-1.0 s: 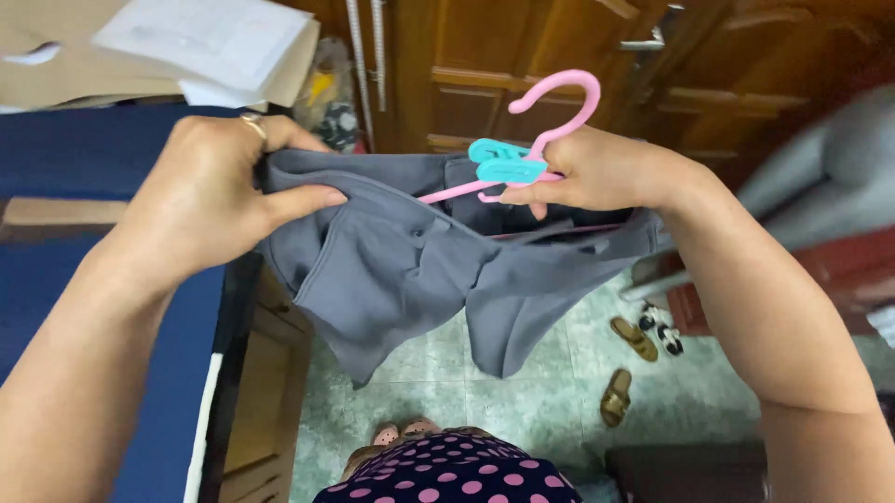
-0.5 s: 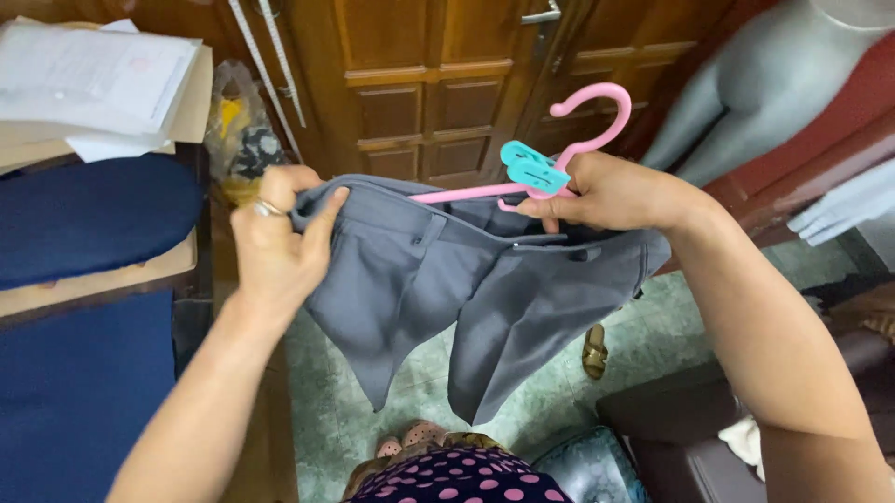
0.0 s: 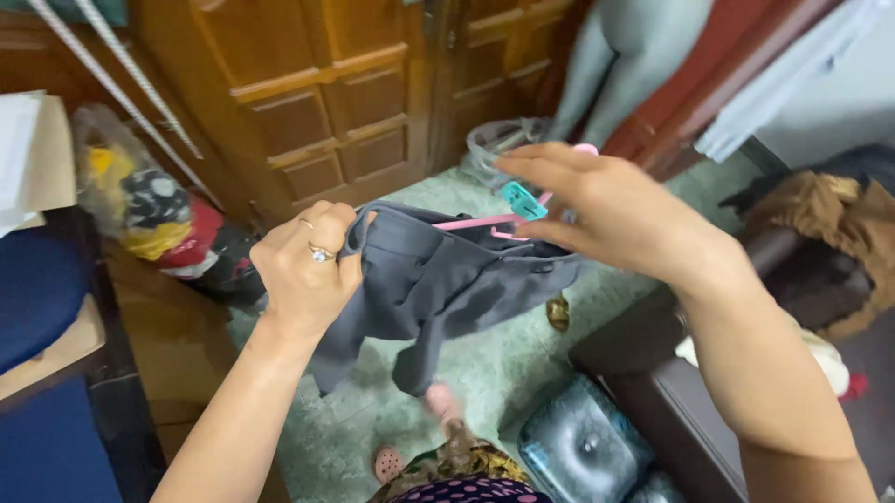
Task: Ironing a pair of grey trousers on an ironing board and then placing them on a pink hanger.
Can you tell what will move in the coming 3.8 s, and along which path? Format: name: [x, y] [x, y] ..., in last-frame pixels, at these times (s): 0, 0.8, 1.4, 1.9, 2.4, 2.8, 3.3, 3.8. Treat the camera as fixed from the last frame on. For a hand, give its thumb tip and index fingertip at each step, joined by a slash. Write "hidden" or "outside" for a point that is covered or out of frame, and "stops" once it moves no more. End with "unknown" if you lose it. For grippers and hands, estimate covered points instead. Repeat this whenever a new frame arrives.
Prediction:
grey trousers: [427, 284] [668, 224] [753, 148] [782, 59] [874, 14] outside outside outside
pink hanger: [515, 218] [753, 195] [826, 128] [860, 35] outside outside outside outside
teal clothes peg: [523, 203] [692, 152] [747, 71] [783, 1] outside outside outside outside
left hand: [353, 208]/[355, 216] [611, 158]/[634, 161] [735, 62]/[722, 70] outside outside outside outside [810, 32]/[817, 28]
right hand: [523, 227]/[509, 175] [710, 150]/[708, 145] [836, 147]/[833, 140] [865, 40]/[857, 55] outside outside outside outside

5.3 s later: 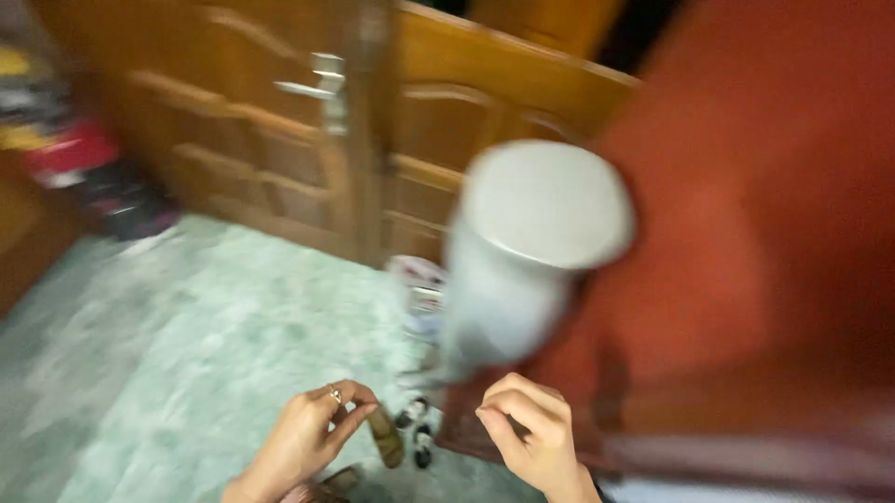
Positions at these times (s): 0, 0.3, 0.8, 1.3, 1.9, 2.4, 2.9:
left hand: [371, 412]/[369, 413] [75, 418]/[82, 422] outside outside outside outside outside
right hand: [483, 404]/[493, 420] [191, 309]/[211, 326] outside outside outside outside outside

